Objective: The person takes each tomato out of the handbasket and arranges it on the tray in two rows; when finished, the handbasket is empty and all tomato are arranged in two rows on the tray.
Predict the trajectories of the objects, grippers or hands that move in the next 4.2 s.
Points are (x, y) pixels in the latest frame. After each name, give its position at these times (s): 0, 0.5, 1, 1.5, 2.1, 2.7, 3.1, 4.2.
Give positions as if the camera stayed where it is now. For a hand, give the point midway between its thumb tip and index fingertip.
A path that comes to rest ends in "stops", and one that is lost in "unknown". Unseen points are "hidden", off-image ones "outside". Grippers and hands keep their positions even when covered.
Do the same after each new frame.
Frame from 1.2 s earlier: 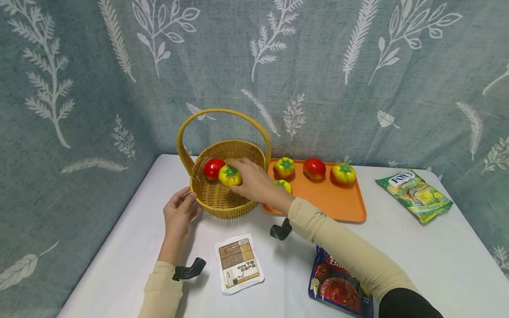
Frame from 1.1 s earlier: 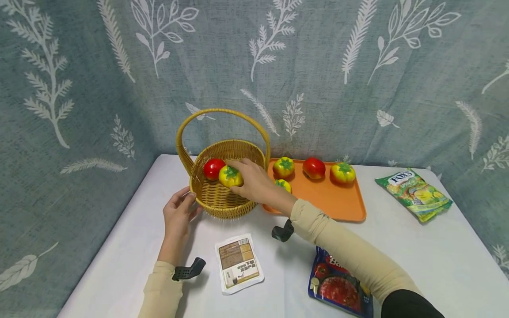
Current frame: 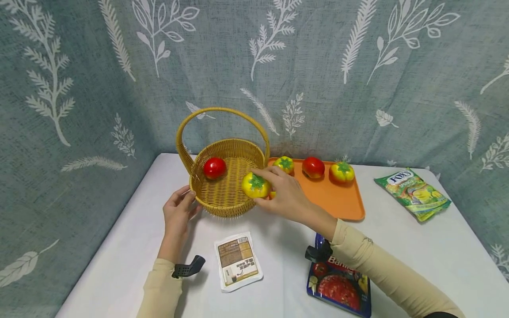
yellow tomato with green top: (256, 185) (277, 186) (293, 187) (302, 186) (312, 188) (313, 193) stops
right hand: (247, 184) (267, 185) (284, 186) (293, 185) (303, 187) (304, 191) (304, 191) (301, 184)

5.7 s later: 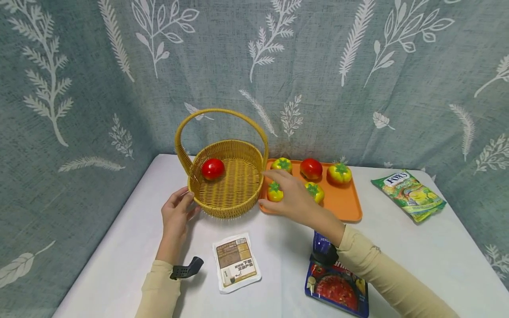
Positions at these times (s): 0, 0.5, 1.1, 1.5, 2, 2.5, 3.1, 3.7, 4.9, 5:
right hand: (253, 187) (240, 186) (228, 182) (223, 179) (219, 173) (212, 169) (207, 162) (207, 159) (201, 169) (201, 170)

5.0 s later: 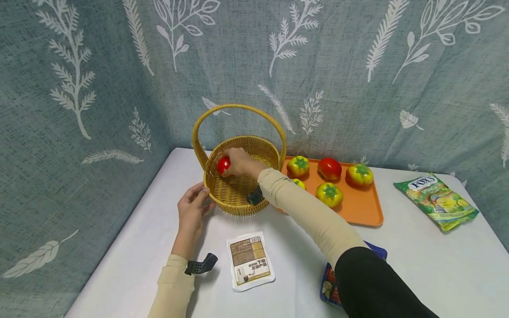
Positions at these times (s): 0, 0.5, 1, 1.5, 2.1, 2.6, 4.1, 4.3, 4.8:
red tomato: (227, 165) (226, 164) (231, 171) (243, 176) (250, 182) (260, 186) (292, 195) (297, 194) (313, 194)
right hand: (217, 165) (216, 164) (220, 170) (230, 176) (239, 182) (247, 187) (279, 196) (285, 196) (302, 196)

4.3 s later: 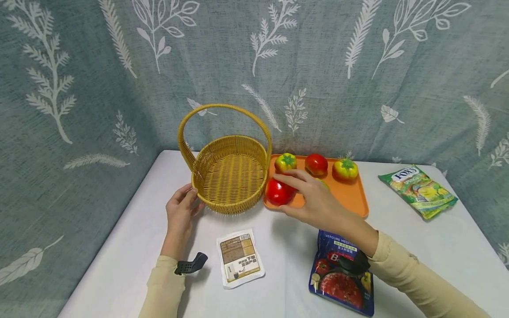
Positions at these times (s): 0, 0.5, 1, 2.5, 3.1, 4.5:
red tomato: (281, 190) (296, 189) (308, 188) (344, 184) (348, 185) (350, 192)
right hand: (269, 193) (286, 192) (297, 191) (332, 184) (338, 186) (341, 191)

